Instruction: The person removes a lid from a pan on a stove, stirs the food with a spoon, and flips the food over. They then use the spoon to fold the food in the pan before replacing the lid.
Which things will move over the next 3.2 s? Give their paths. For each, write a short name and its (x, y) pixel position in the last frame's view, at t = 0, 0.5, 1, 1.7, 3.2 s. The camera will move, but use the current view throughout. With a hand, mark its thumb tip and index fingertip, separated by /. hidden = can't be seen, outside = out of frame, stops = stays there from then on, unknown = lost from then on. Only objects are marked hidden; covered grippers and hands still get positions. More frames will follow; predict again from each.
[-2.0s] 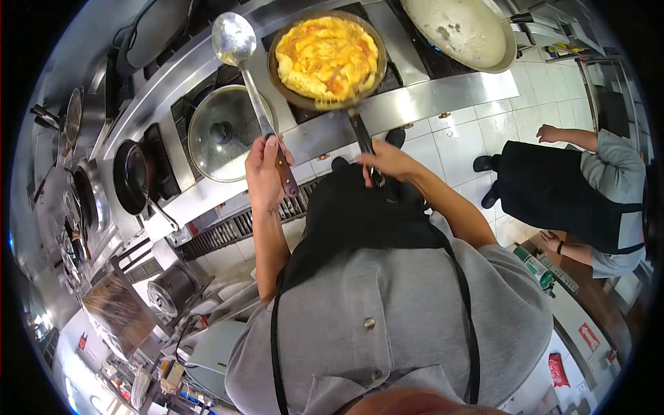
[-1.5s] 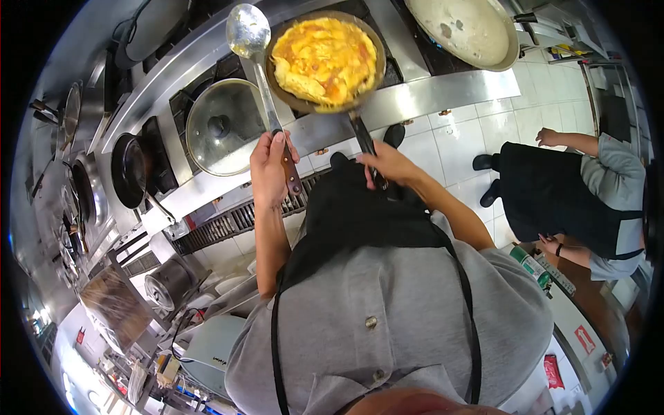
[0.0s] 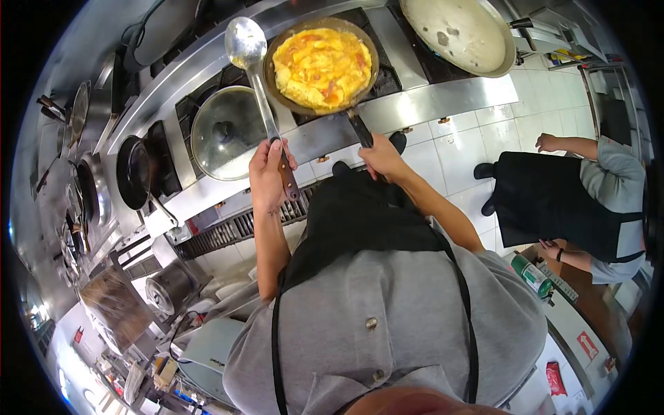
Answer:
large metal spoon with wooden handle: (262, 102) (256, 104) (256, 101) (245, 120) (275, 113)
left hand: (277, 142)/(286, 144) (271, 144)/(281, 146) (269, 141)/(279, 144) (261, 153)/(271, 155) (294, 140)/(283, 144)
right hand: (367, 152)/(370, 148) (378, 154)/(380, 150) (383, 156)/(383, 151) (376, 145)/(377, 139) (372, 145)/(377, 144)

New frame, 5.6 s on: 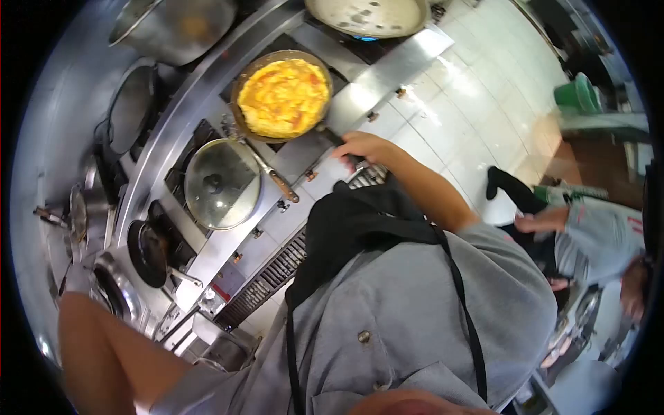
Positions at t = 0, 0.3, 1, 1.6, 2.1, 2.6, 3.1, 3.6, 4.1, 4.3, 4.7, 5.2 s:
frying pan with omelette: hidden (281, 99) (470, 116) (510, 131) (524, 134) hidden (516, 99) (494, 117) (444, 71) (339, 70) (283, 83) (286, 79)

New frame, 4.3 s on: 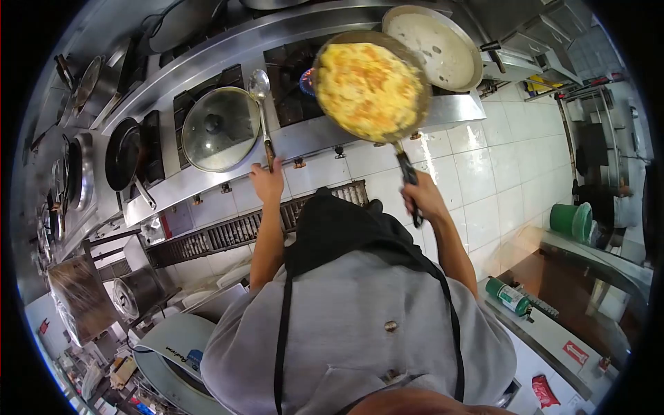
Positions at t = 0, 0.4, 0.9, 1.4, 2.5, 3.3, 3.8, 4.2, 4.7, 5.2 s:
frying pan with omelette: (372, 86) (320, 72) (325, 71) (326, 71) (320, 73) stops
glass lid with black knob: (219, 128) (221, 127) (214, 127) (239, 81) (321, 65) stops
left hand: (279, 160)/(259, 166) (218, 123)/(200, 118) (213, 119)/(199, 114) (240, 69)/(227, 64) (246, 100)/(236, 103) (362, 207)/(354, 209) (421, 176)/(413, 175) (442, 187)/(435, 189) (483, 221)/(480, 222) (458, 208)/(456, 210)
right hand: (403, 190)/(408, 190) (348, 142)/(352, 143) (342, 137)/(349, 142) (356, 119)/(357, 132) (428, 195)/(427, 199) (459, 180)/(460, 180) (492, 198)/(493, 199) (499, 143)/(498, 143) (499, 146)/(497, 146) (499, 136)/(498, 135)

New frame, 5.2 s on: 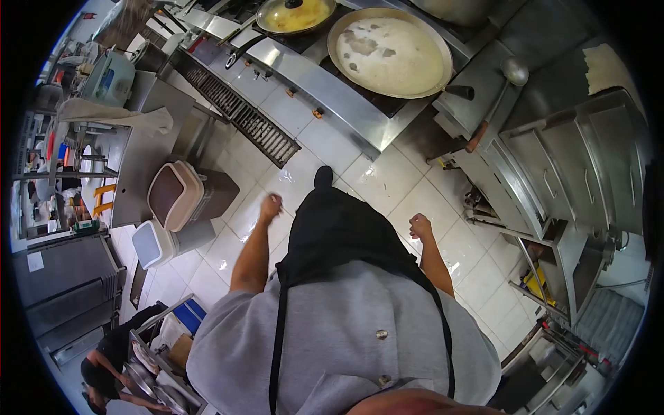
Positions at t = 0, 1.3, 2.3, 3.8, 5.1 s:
left hand: (280, 196)/(280, 199) (241, 54)/(247, 60) (365, 177)/(361, 175) (305, 223)/(302, 223) (311, 218)/(306, 220)
right hand: (409, 219)/(410, 219) (378, 199)/(380, 201) (383, 272)/(381, 271) (397, 236)/(397, 237) (403, 240)/(404, 240)

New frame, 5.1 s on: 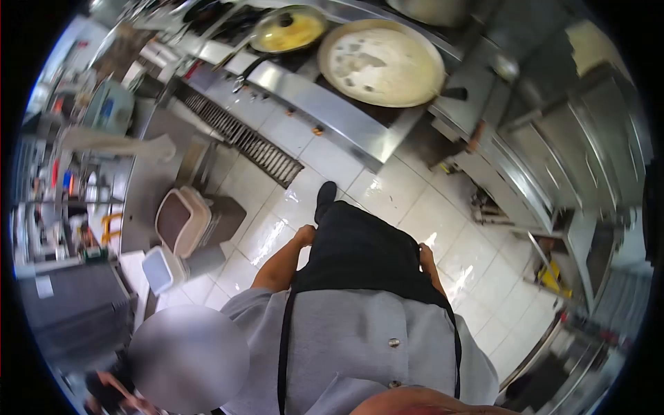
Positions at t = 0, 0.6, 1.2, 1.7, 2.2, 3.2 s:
left hand: (320, 235)/(316, 238) (322, 223)/(318, 223) (323, 222)/(318, 224) (318, 222)/(317, 223) (319, 226)/(316, 228) (316, 229)/(313, 232)
right hand: (414, 248)/(415, 248) (406, 259)/(410, 256) (412, 249)/(415, 249) (411, 255)/(414, 253) stops

